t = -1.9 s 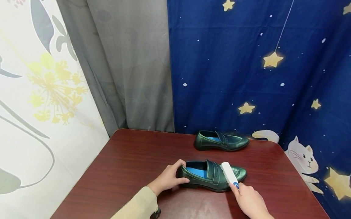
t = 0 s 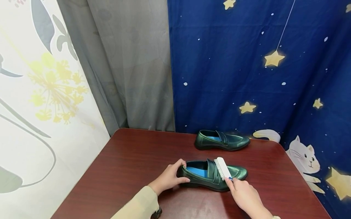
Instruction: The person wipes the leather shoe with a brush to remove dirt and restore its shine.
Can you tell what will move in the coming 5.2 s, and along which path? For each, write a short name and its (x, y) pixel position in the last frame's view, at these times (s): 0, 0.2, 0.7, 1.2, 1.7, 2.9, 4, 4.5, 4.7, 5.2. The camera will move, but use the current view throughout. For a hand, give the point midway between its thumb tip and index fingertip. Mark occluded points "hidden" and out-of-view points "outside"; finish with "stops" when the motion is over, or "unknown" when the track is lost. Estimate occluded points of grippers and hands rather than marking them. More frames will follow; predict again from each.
dark green leather loafer: (212, 175) (212, 176) (213, 176) (212, 176) (213, 176) (213, 167) (213, 167) (213, 172) (213, 173) (214, 176)
white shoe brush with blue grip: (225, 172) (227, 173) (232, 174) (237, 175) (246, 175) (248, 169) (250, 167) (251, 168) (251, 169) (252, 172)
left hand: (185, 175) (185, 175) (185, 175) (184, 175) (184, 177) (182, 171) (182, 165) (183, 173) (183, 175) (183, 182)
right hand: (226, 185) (227, 185) (234, 188) (239, 189) (247, 188) (248, 180) (251, 179) (252, 180) (252, 179) (252, 184)

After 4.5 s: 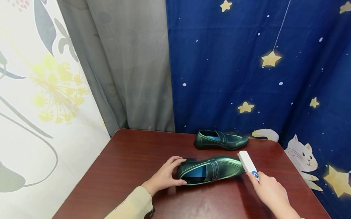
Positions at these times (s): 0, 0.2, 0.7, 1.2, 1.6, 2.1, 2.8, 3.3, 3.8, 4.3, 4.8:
white shoe brush with blue grip: (250, 166) (250, 167) (251, 170) (250, 166) (246, 167) (243, 166) (227, 164) (220, 165) (216, 166) (213, 167) (208, 167)
left hand: (182, 172) (182, 174) (183, 181) (184, 173) stops
right hand: (250, 178) (250, 177) (250, 182) (249, 177) (247, 178) (243, 177) (228, 175) (222, 178) (219, 179) (215, 179) (210, 181)

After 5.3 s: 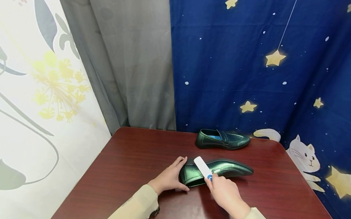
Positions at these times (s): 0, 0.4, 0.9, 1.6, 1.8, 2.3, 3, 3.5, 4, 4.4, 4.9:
white shoe brush with blue grip: (205, 170) (198, 172) (193, 173) (192, 175) (193, 174) (198, 173) (211, 170) (214, 168) (221, 167) (228, 167) (237, 168)
right hand: (207, 182) (200, 184) (195, 187) (194, 186) (196, 186) (201, 186) (212, 182) (216, 180) (223, 180) (229, 178) (238, 180)

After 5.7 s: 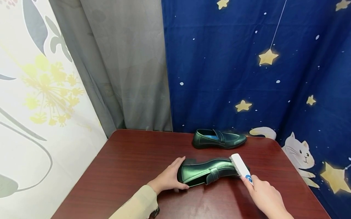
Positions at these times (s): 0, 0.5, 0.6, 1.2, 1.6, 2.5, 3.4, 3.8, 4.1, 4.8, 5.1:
white shoe brush with blue grip: (242, 169) (245, 169) (245, 169) (244, 168) (244, 166) (239, 165) (227, 164) (221, 165) (219, 164) (216, 164) (212, 165)
right hand: (244, 180) (246, 182) (246, 182) (246, 180) (245, 177) (239, 178) (228, 176) (223, 176) (221, 177) (218, 176) (213, 178)

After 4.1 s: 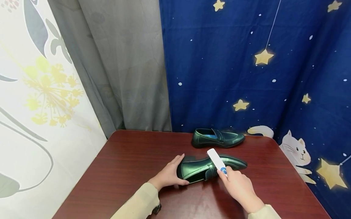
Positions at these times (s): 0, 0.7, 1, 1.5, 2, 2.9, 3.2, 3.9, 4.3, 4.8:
white shoe brush with blue grip: (218, 162) (215, 162) (210, 163) (206, 165) (202, 166) (192, 170) (189, 172) (189, 172) (191, 171) (193, 170)
right hand: (220, 174) (216, 174) (212, 175) (208, 177) (204, 179) (195, 182) (192, 184) (192, 184) (194, 183) (196, 182)

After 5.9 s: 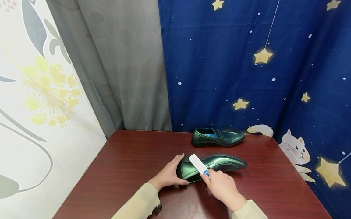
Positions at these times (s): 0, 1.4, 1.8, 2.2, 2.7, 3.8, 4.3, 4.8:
white shoe brush with blue grip: (200, 167) (206, 163) (213, 161) (218, 161) (225, 161) (241, 164) (243, 164) (245, 165)
right hand: (202, 180) (208, 175) (215, 173) (219, 173) (227, 172) (242, 176) (244, 175) (246, 178)

